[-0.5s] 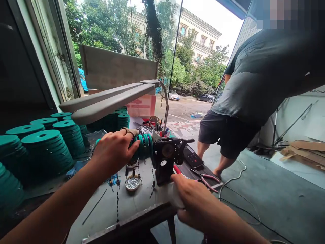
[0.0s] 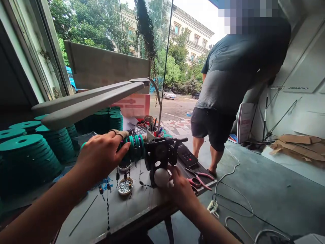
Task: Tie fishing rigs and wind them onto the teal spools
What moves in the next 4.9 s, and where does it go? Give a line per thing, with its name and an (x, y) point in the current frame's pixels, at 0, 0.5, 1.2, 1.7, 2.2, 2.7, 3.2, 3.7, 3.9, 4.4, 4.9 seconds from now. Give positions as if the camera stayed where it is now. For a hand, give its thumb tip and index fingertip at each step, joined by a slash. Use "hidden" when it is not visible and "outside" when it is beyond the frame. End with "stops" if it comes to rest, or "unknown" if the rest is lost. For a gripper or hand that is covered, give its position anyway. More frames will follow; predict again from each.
row of teal spools with fishing rigs: (131, 148) (131, 149) (130, 150) (130, 149) (128, 150) (127, 146) (126, 146) (124, 145) (124, 146) (120, 147) (122, 146)
left hand: (129, 144)/(123, 141) (129, 144)/(123, 141) (129, 143)/(123, 143) (128, 142)/(124, 140) (132, 141)/(124, 139) (135, 145)/(126, 139) (135, 144)/(126, 138) (134, 143)/(126, 138) (134, 145)/(128, 136) (132, 144)/(133, 143) (135, 144)/(134, 137)
right hand: (167, 183)/(165, 168) (166, 184)/(163, 188) (146, 203)/(146, 202) unknown

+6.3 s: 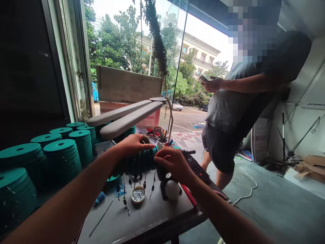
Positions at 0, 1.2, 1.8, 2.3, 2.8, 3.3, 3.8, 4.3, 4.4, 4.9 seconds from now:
left hand: (156, 146)/(151, 147) (155, 145)/(151, 148) (153, 143)/(150, 144) (146, 144)/(147, 144) (138, 129)/(141, 135) (130, 151)/(135, 143) (116, 169)/(118, 148) (116, 150)/(121, 154) (117, 153)/(120, 156) (117, 149)/(118, 159)
right hand: (154, 159)/(155, 162) (155, 160)/(157, 160) (146, 201)/(143, 204) (145, 202)/(141, 200) unknown

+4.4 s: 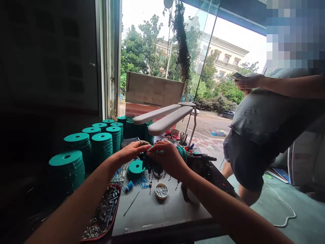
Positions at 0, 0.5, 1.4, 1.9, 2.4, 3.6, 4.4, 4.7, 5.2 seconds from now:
left hand: (152, 146)/(151, 149) (151, 143)/(149, 151) (150, 142)/(150, 154) (149, 142)/(150, 153) (150, 143)/(150, 154) (147, 168)/(148, 147) (147, 158)/(147, 147) stops
right hand: (149, 153)/(147, 156) (145, 156)/(145, 158) (145, 158)/(145, 159) (146, 159)/(146, 160) (146, 160)/(147, 161) (145, 164)/(145, 167) (146, 154)/(148, 155) (146, 154)/(148, 155) (147, 154)/(149, 152)

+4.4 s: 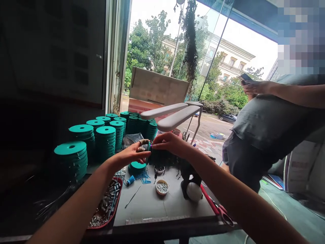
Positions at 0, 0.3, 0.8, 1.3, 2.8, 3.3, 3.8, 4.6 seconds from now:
row of teal spools with fishing rigs: (165, 153) (166, 152) (167, 152) (169, 152) (171, 148) stops
left hand: (152, 152)/(151, 142) (153, 152)/(151, 142) (154, 150)/(153, 142) (156, 148)/(153, 137) (172, 142)/(172, 142) stops
right hand: (151, 147)/(153, 149) (151, 148)/(153, 149) (152, 148)/(154, 146) (164, 186)/(161, 183) (176, 151)/(176, 151) (174, 152)/(173, 153) stops

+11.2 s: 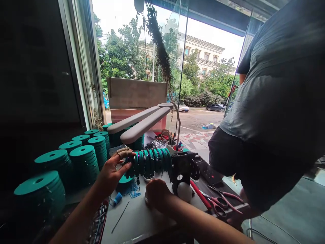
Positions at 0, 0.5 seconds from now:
left hand: (132, 162)/(134, 156) (133, 167)/(140, 163)

